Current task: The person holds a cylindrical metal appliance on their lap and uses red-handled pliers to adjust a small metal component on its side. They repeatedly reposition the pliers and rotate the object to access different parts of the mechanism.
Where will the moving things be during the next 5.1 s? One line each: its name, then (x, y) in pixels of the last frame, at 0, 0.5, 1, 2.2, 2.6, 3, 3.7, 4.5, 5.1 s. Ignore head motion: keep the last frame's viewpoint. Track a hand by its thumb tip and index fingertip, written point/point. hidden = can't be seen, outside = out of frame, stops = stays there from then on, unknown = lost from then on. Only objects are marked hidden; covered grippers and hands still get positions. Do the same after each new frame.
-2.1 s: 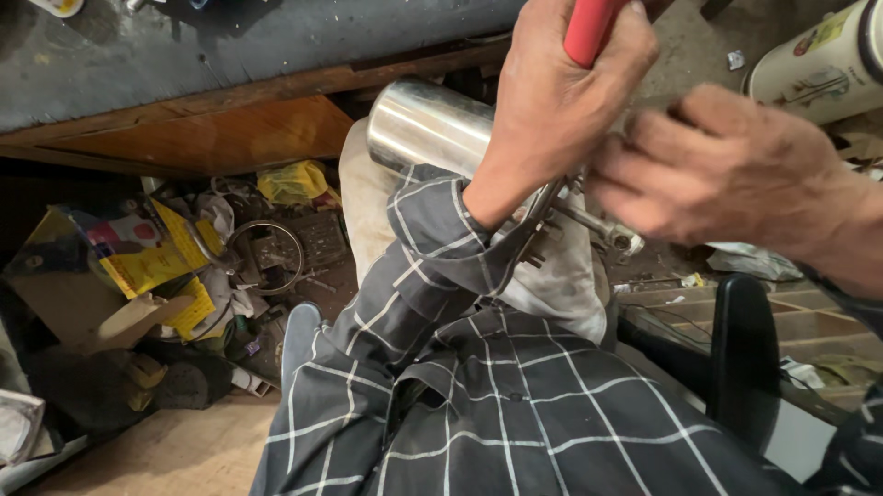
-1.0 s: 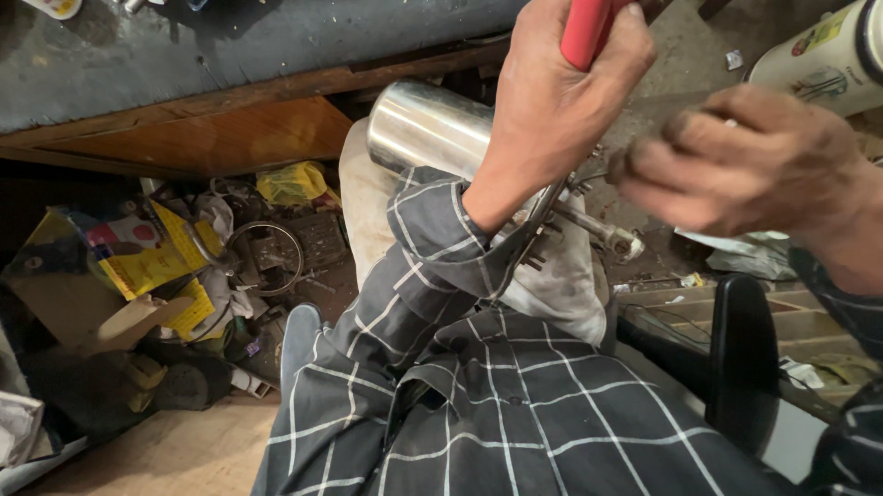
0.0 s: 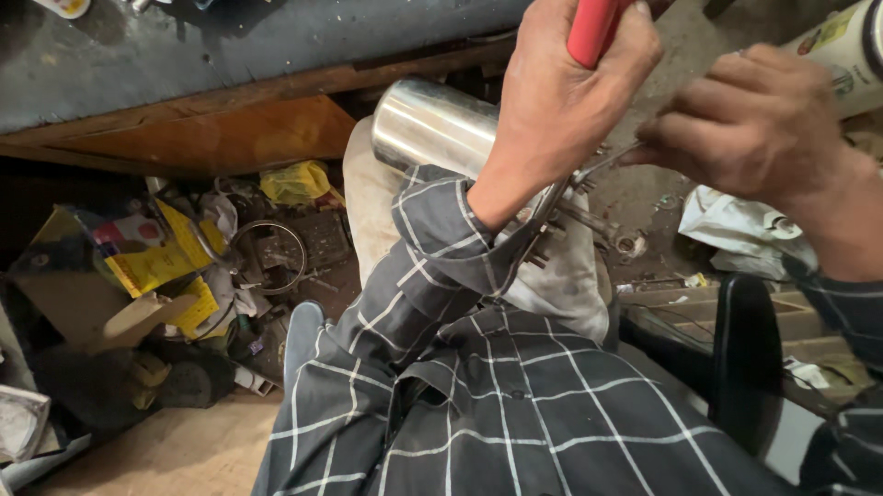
small steel wrench: (624, 153) (597, 164) (616, 164) (613, 164) (613, 163) (604, 156) (618, 165) (613, 159) (604, 164)
left hand: (643, 8)/(628, 35) (638, 9)/(623, 38) (648, 14)/(631, 51) (646, 15)/(641, 27) (649, 16)/(645, 36) (653, 13)/(639, 44) (653, 21)/(645, 38) (643, 23)/(625, 55) (641, 22)/(625, 52)
right hand: (635, 156)/(673, 129) (598, 159)/(607, 156) (616, 169)/(631, 153) (618, 167)/(631, 152) (642, 154)/(660, 134) (603, 152)/(611, 142) (628, 173)/(661, 144) (613, 167)/(631, 147) (630, 152)/(653, 128)

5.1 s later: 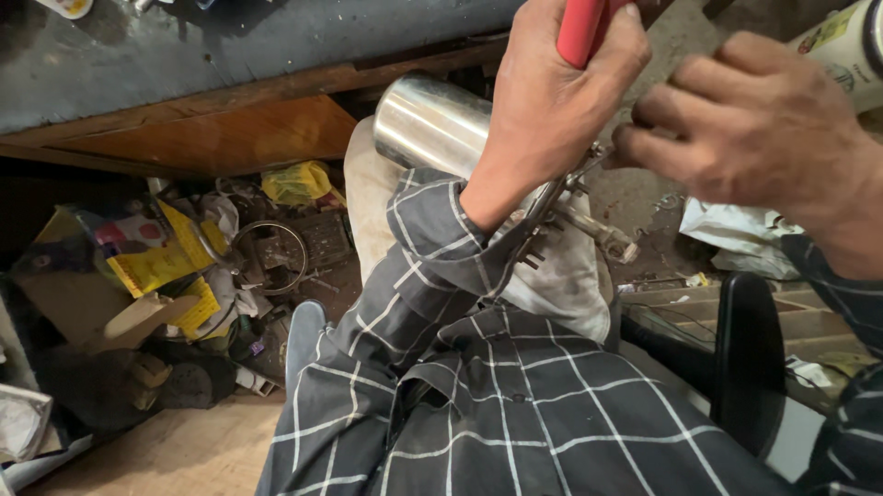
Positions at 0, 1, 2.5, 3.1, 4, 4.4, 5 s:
red-handled pliers: (579, 36) (577, 31) (585, 18) (600, 26) (613, 59) (555, 61) (572, 53)
small steel wrench: (603, 157) (608, 159) (615, 155) (607, 149) (595, 176) (591, 185) (614, 176)
left hand: (635, 11)/(620, 42) (635, 9)/(625, 31) outside/(617, 38) (656, 25)/(644, 36) (660, 42)/(666, 36) (611, 45)/(625, 56) (635, 26)/(624, 66)
right hand: (629, 144)/(652, 119) (633, 159)/(668, 131) (644, 143)/(667, 124) (633, 129)/(642, 121) (630, 155)/(642, 144) (601, 184)/(617, 167) (635, 163)/(652, 150)

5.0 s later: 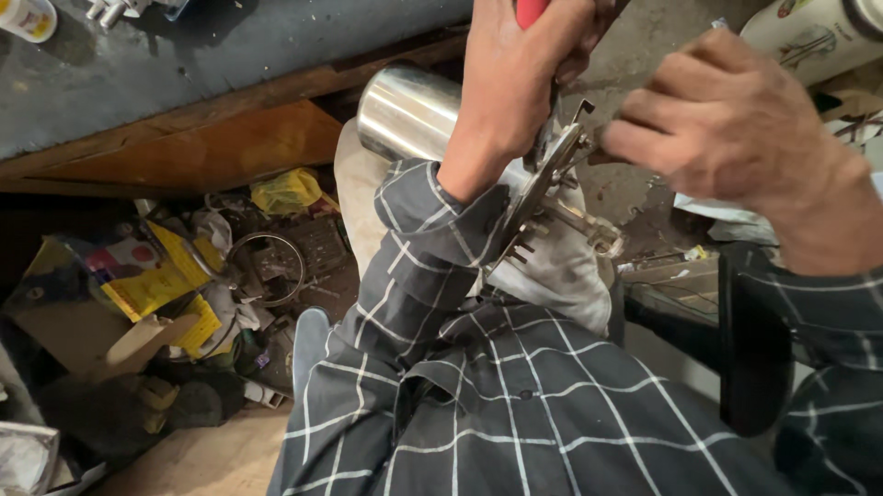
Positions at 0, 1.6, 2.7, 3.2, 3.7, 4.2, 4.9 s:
red-handled pliers: (538, 28) (556, 98) (597, 55) (593, 40) (594, 44) (615, 67) (638, 120)
small steel wrench: (593, 150) (589, 158) (598, 185) (605, 178) (608, 187) (598, 197) (602, 190)
left hand: outside/(591, 36) outside/(601, 4) (643, 61)/(633, 68) (652, 31)/(633, 57) (662, 29)/(636, 65) (652, 80)/(654, 63) (659, 139)/(698, 45)
right hand: (613, 135)/(629, 120) (622, 134)/(635, 136) (602, 181)/(623, 174) (617, 187)/(652, 164) (629, 179)/(646, 173) (631, 178)/(641, 173) (623, 180)/(622, 170)

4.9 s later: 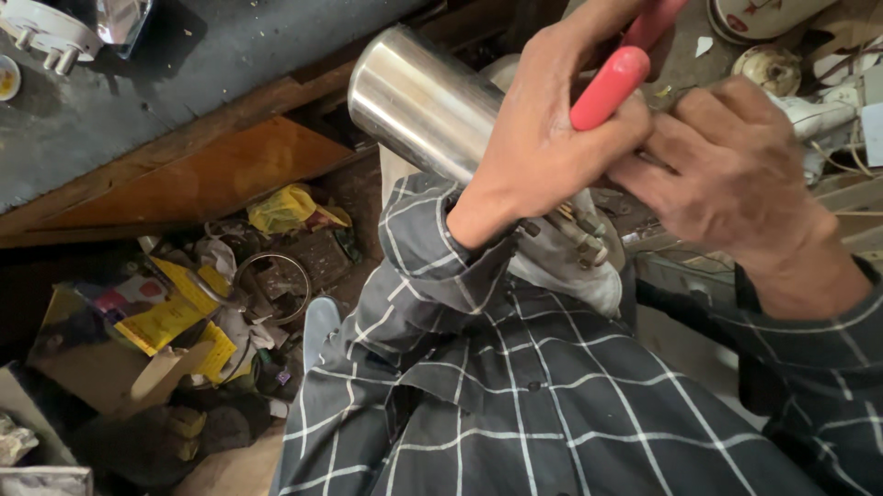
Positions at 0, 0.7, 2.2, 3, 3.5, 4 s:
red-handled pliers: (610, 90) (589, 67) (571, 35) (589, 23) (603, 30) (558, 133)
small steel wrench: (588, 168) (592, 161) (587, 163) (571, 183) (573, 179) (603, 164)
left hand: (634, 107)/outside (613, 94)/(628, 34) (623, 35)/(600, 52) (645, 16)/(618, 39) (655, 31)/(630, 34) (634, 11)/(611, 37)
right hand: (605, 155)/(604, 144) (582, 168)/(602, 141) (603, 156)/(634, 130) (590, 182)/(602, 178) (603, 190)/(600, 172) (635, 166)/(632, 152)

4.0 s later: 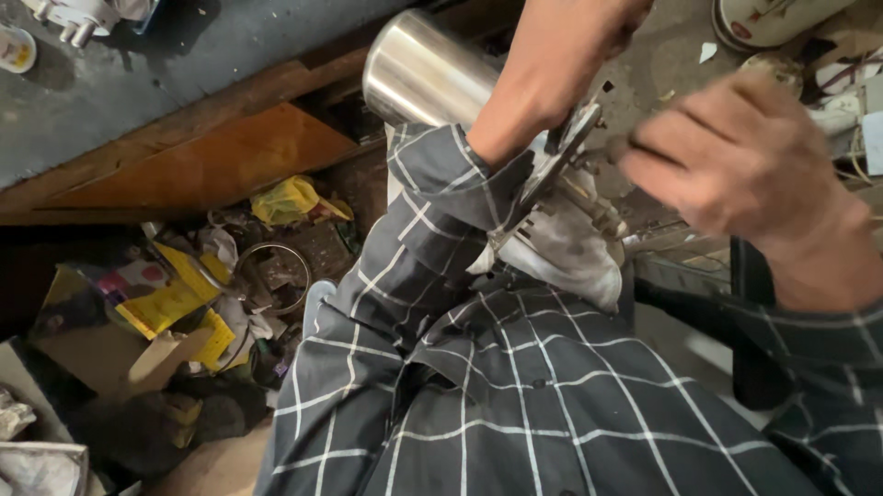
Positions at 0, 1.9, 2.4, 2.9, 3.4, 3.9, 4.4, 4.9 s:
red-handled pliers: (560, 124) (528, 76) (423, 117) (462, 116) (464, 90) (504, 40) (485, 30) (487, 28)
small steel wrench: (604, 153) (583, 187) (584, 105) (589, 83) (596, 110) (584, 111) (610, 100) (611, 129)
steel cylindrical tank with flange and pipes: (462, 105) (443, 158) (441, 191) (443, 192) (440, 194) (426, 187) (408, 191) (408, 191)
left hand: (636, 4)/(613, 30) outside (375, 95)/(389, 9) (443, 99)/outside (488, 65)/outside (553, 36)/(528, 12) (527, 19)/(505, 19) (524, 21)/(510, 16)
right hand: (635, 154)/(632, 142) (568, 201)/(563, 188) (575, 114)/(560, 116) (573, 95)/(565, 98) (578, 113)/(566, 117) (572, 114)/(560, 114) (623, 111)/(619, 92) (612, 149)/(605, 123)

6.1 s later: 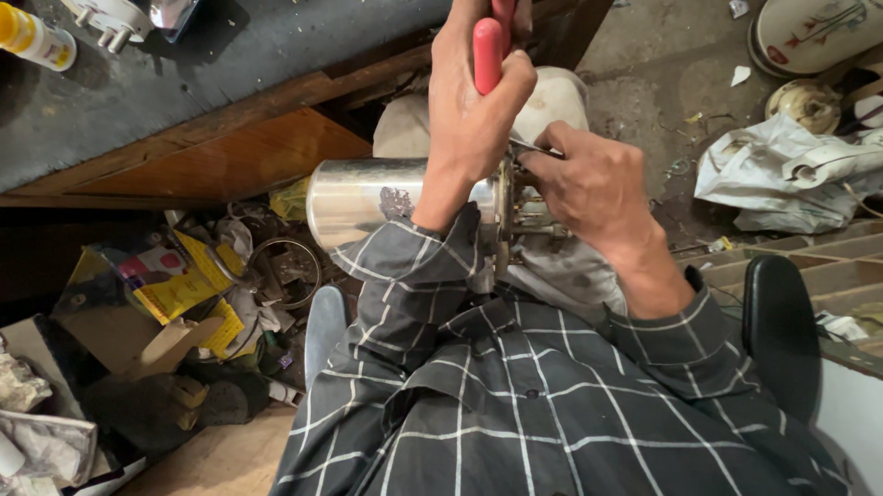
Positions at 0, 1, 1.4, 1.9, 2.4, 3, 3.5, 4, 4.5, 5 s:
red-handled pliers: (488, 55) (494, 52) (501, 32) (502, 39) (512, 26) (521, 15) (526, 9) (527, 37) (520, 48) (508, 48)
small steel wrench: (531, 146) (526, 145) (525, 144) (521, 151) hidden hidden outside outside stops
left hand: (518, 62)/(509, 42) (522, 68)/outside (520, 69)/outside (521, 71)/outside (533, 67)/outside (545, 55)/outside (548, 46)/outside (538, 67)/outside (534, 73)/outside (529, 62)/outside
right hand: (545, 163)/(524, 158) (528, 176)/(532, 161) (528, 171)/(534, 158) (533, 168)/(534, 165) (534, 173)/(533, 155) (526, 177)/(539, 144) outside (557, 160)/(551, 135) (530, 183)/(522, 151) (537, 181)/(531, 146)

